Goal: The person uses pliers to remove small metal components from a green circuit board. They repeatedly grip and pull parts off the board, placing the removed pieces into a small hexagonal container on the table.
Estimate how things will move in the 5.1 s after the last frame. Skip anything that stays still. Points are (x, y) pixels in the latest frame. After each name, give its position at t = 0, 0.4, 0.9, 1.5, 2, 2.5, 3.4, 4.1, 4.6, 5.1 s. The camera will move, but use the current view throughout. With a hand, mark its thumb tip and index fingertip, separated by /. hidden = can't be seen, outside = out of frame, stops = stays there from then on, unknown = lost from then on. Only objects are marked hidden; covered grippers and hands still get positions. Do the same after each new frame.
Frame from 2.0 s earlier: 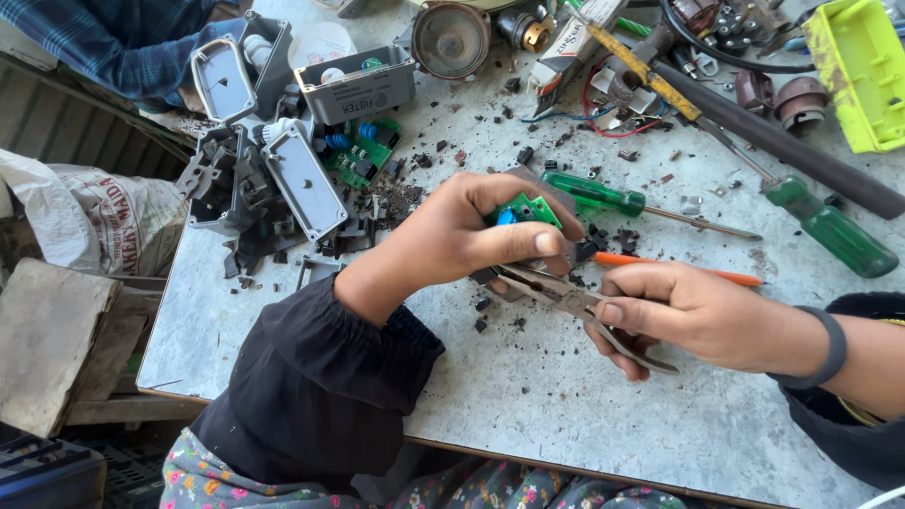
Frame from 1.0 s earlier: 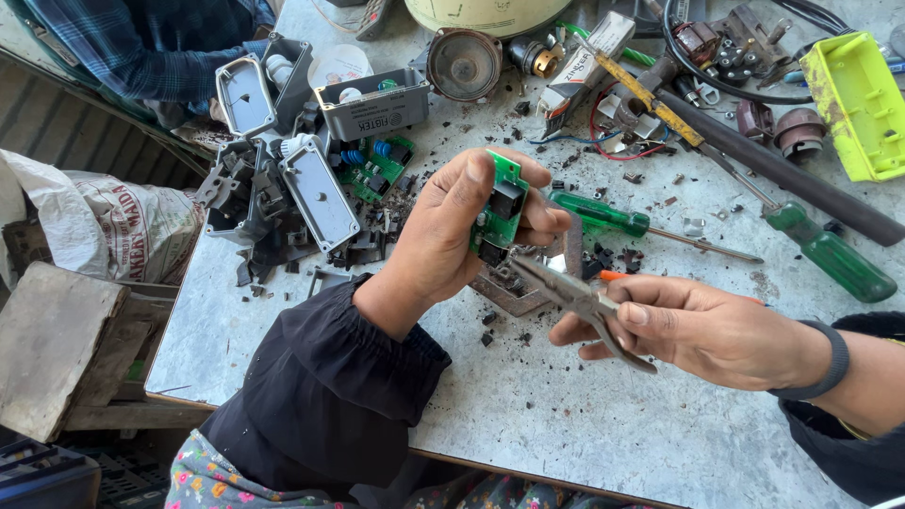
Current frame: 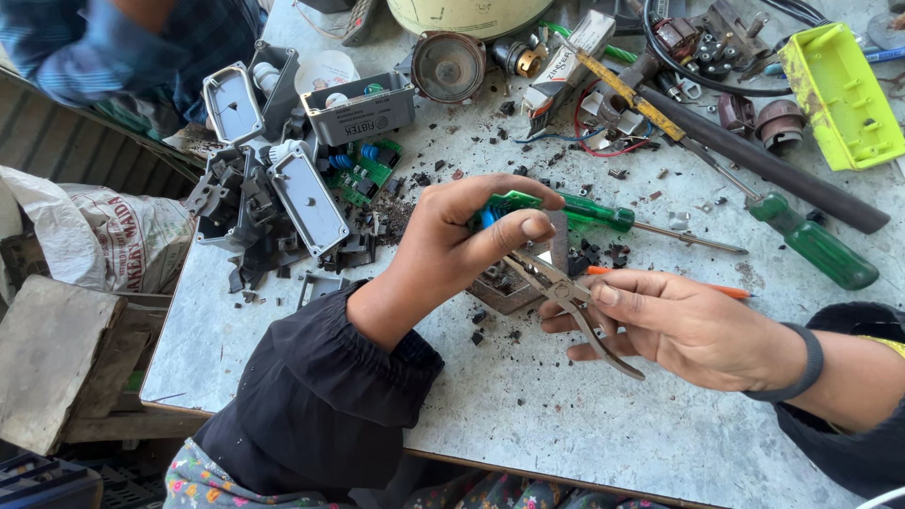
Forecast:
green circuit board: (509, 212) (511, 210) (524, 222) (494, 229) (512, 209) (488, 215) (477, 194) (489, 241) (522, 243) (509, 212)
metal long-nose pliers: (564, 290) (562, 287) (564, 289) (566, 280) (582, 264) (581, 267) (570, 261) (570, 285) (585, 280) (593, 257)
left hand: (547, 223)/(555, 199) (557, 225)/(552, 188) (563, 236)/(557, 193) (537, 216)/(552, 196) (497, 177)/(545, 203) (450, 143)/(530, 186) (444, 147)/(520, 172) (545, 241)/(561, 223) (571, 275)/(576, 229) (541, 224)/(552, 206)
right hand: (609, 286)/(553, 285) (607, 289)/(558, 290) (599, 293)/(559, 296) (587, 300)/(595, 327) (594, 293)/(618, 278) (592, 296)/(602, 283) (594, 280)/(567, 288) (587, 299)/(565, 316) (587, 304)/(585, 292) (602, 281)/(616, 255)

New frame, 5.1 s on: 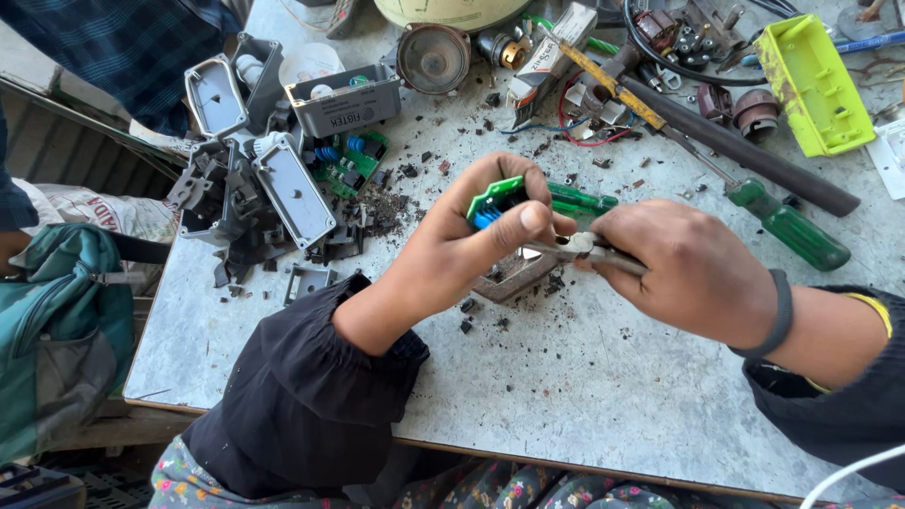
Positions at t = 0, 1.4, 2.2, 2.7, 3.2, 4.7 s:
green circuit board: (498, 204) (498, 218) (549, 206) (506, 277) (439, 385) outside
metal long-nose pliers: (581, 247) (601, 262) (613, 271) (604, 260) (598, 252) (644, 258)
left hand: (530, 214)/(540, 197) (552, 229)/(554, 193) (526, 220)/(518, 220) unknown
right hand: (590, 271)/(604, 245) (592, 285)/(584, 269) (600, 320)/(602, 321) (646, 262)/(665, 256) (628, 269)/(638, 253) (632, 255)/(617, 238)

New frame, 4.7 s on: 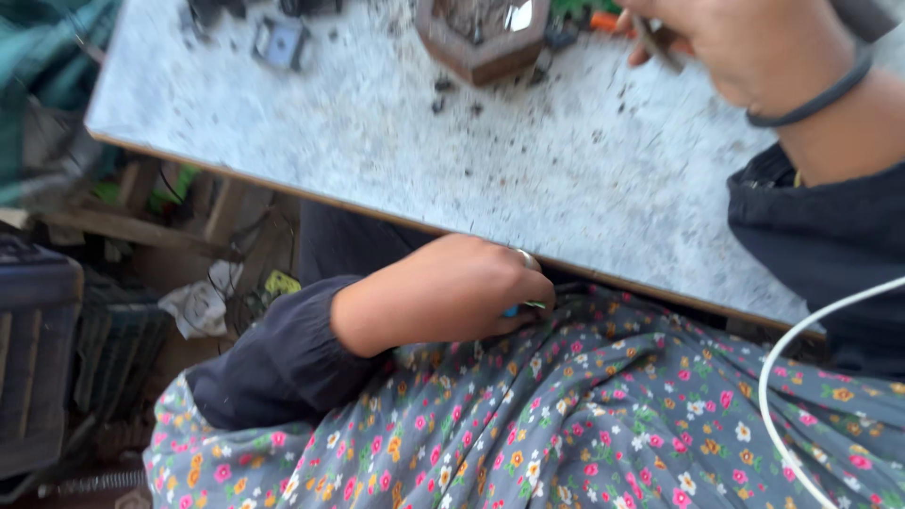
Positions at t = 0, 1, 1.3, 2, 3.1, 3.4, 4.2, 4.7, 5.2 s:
green circuit board: (523, 307) hidden hidden hidden outside outside outside outside outside
metal long-nose pliers: (648, 31) outside outside (592, 4) (584, 45) (585, 51) (594, 22) (618, 7) (605, 10)
left hand: (514, 330)/(534, 312) outside (406, 18)/outside unknown
right hand: (635, 24)/(624, 4) (631, 13)/(633, 1) (615, 32)/(617, 23) (616, 46)/(605, 23) (627, 64)/(596, 48) (622, 60)/(592, 61) (617, 57)/(613, 59) (621, 49)/(647, 7) (626, 36)/(612, 35)

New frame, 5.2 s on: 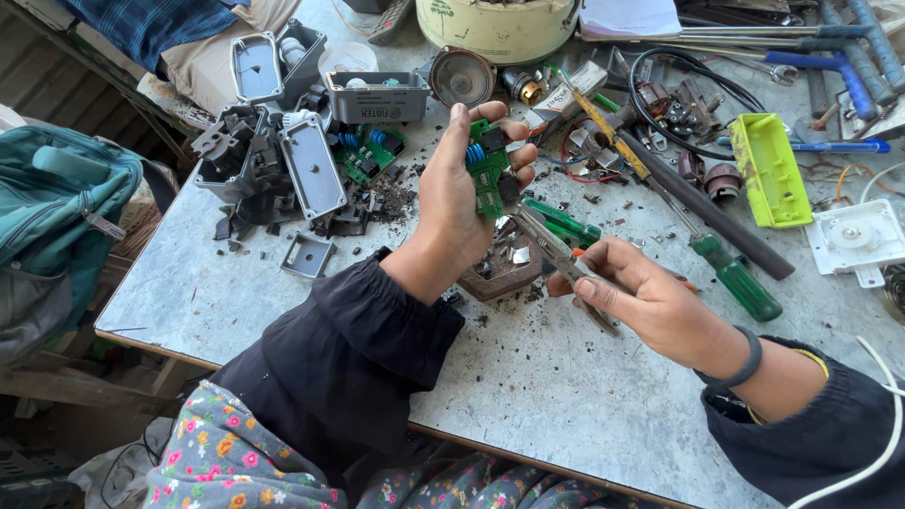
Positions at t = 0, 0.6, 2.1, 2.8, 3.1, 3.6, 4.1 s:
green circuit board: (489, 170) (503, 179) (501, 177) (500, 188) (507, 192) (512, 191) (528, 232)
metal long-nose pliers: (566, 263) (566, 265) (565, 275) (573, 273) (572, 279) (579, 281) (573, 311)
left hand: (453, 110)/(497, 111) (497, 122)/(511, 126) (481, 113)/(511, 125) (503, 147)/(513, 144) (507, 155)/(521, 154) (490, 116)/(522, 133) (561, 164)/(574, 213)
right hand: (584, 285)/(571, 278) (587, 281)/(574, 279) (587, 293)/(555, 275) (591, 293)/(565, 259) (594, 294)/(552, 281) (600, 287)/(572, 320) (592, 319)/(575, 349)

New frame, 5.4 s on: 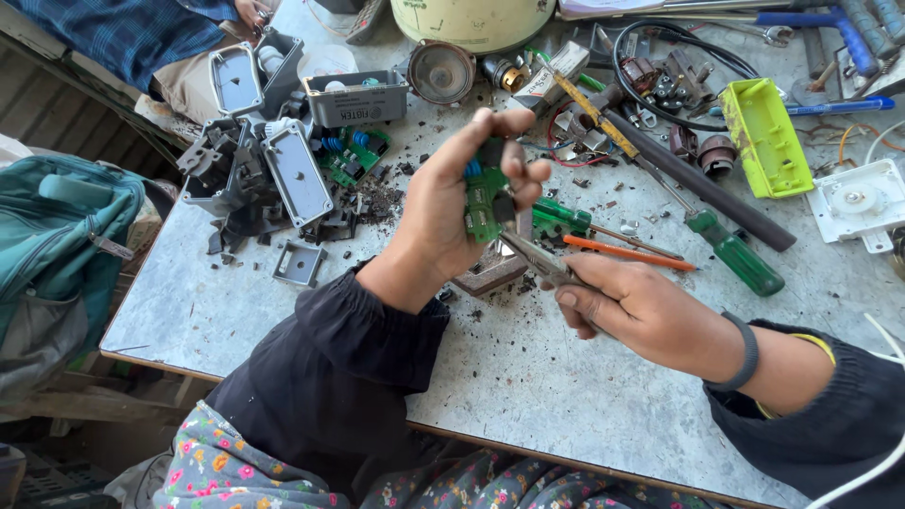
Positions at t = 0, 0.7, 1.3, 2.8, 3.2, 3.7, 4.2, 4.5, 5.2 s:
green circuit board: (486, 191) (492, 188) (492, 220) (520, 231) (524, 210) (509, 207) (527, 202) (534, 193) (534, 212)
metal long-nose pliers: (553, 267) (566, 260) (558, 283) (578, 266) (572, 266) (564, 275) (579, 246) (589, 227) (575, 247)
left hand: (475, 108)/(522, 122) (497, 124)/(567, 135) (539, 185)/(583, 212) (552, 176)/(598, 211) (552, 174)/(589, 198) (533, 182)/(575, 189) (571, 214)/(599, 178) (540, 219)/(588, 138) (529, 153)/(585, 138)
right hand: (563, 297)/(567, 309) (584, 278)/(547, 260) (580, 297)/(540, 293) (589, 282)/(576, 230) (573, 293)/(559, 287) (566, 294)/(547, 315) (574, 275)/(558, 274) (600, 247)/(600, 212) (574, 276)/(569, 288)

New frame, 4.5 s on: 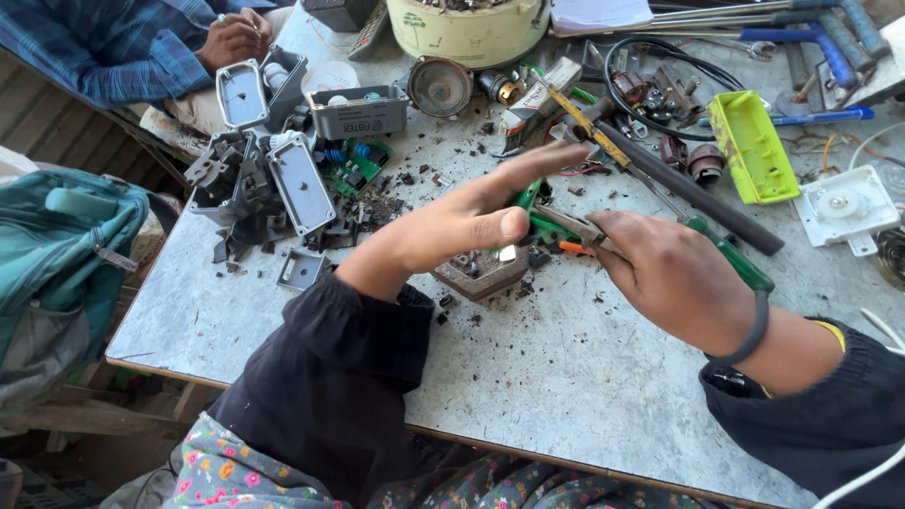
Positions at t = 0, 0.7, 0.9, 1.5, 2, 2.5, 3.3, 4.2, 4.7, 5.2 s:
green circuit board: (529, 202) (530, 221) (514, 196) (489, 159) (469, 138) (512, 198) (518, 260) (516, 217) (509, 209) (515, 223)
metal long-nose pliers: (585, 233) (572, 253) (563, 273) (579, 239) (578, 249) (573, 266) (571, 309) (567, 288) (569, 274) (563, 282)
left hand: (534, 226)/(579, 148) (523, 164)/(577, 148) (484, 140)/(552, 128) (532, 176)/(526, 132) (507, 162)/(507, 94) (527, 231)/(571, 157) (521, 309)/(517, 276) (534, 229)/(557, 204) (513, 228)/(549, 196) (504, 232)/(547, 208)
right hand: (596, 253)/(595, 219) (572, 281)/(568, 293) (574, 305)/(557, 322) (579, 258)/(548, 253) (582, 260)/(547, 259) (580, 285)/(538, 272) (583, 324)/(542, 345) (579, 298)/(528, 302) (574, 290)/(534, 278) (575, 293)/(532, 286)

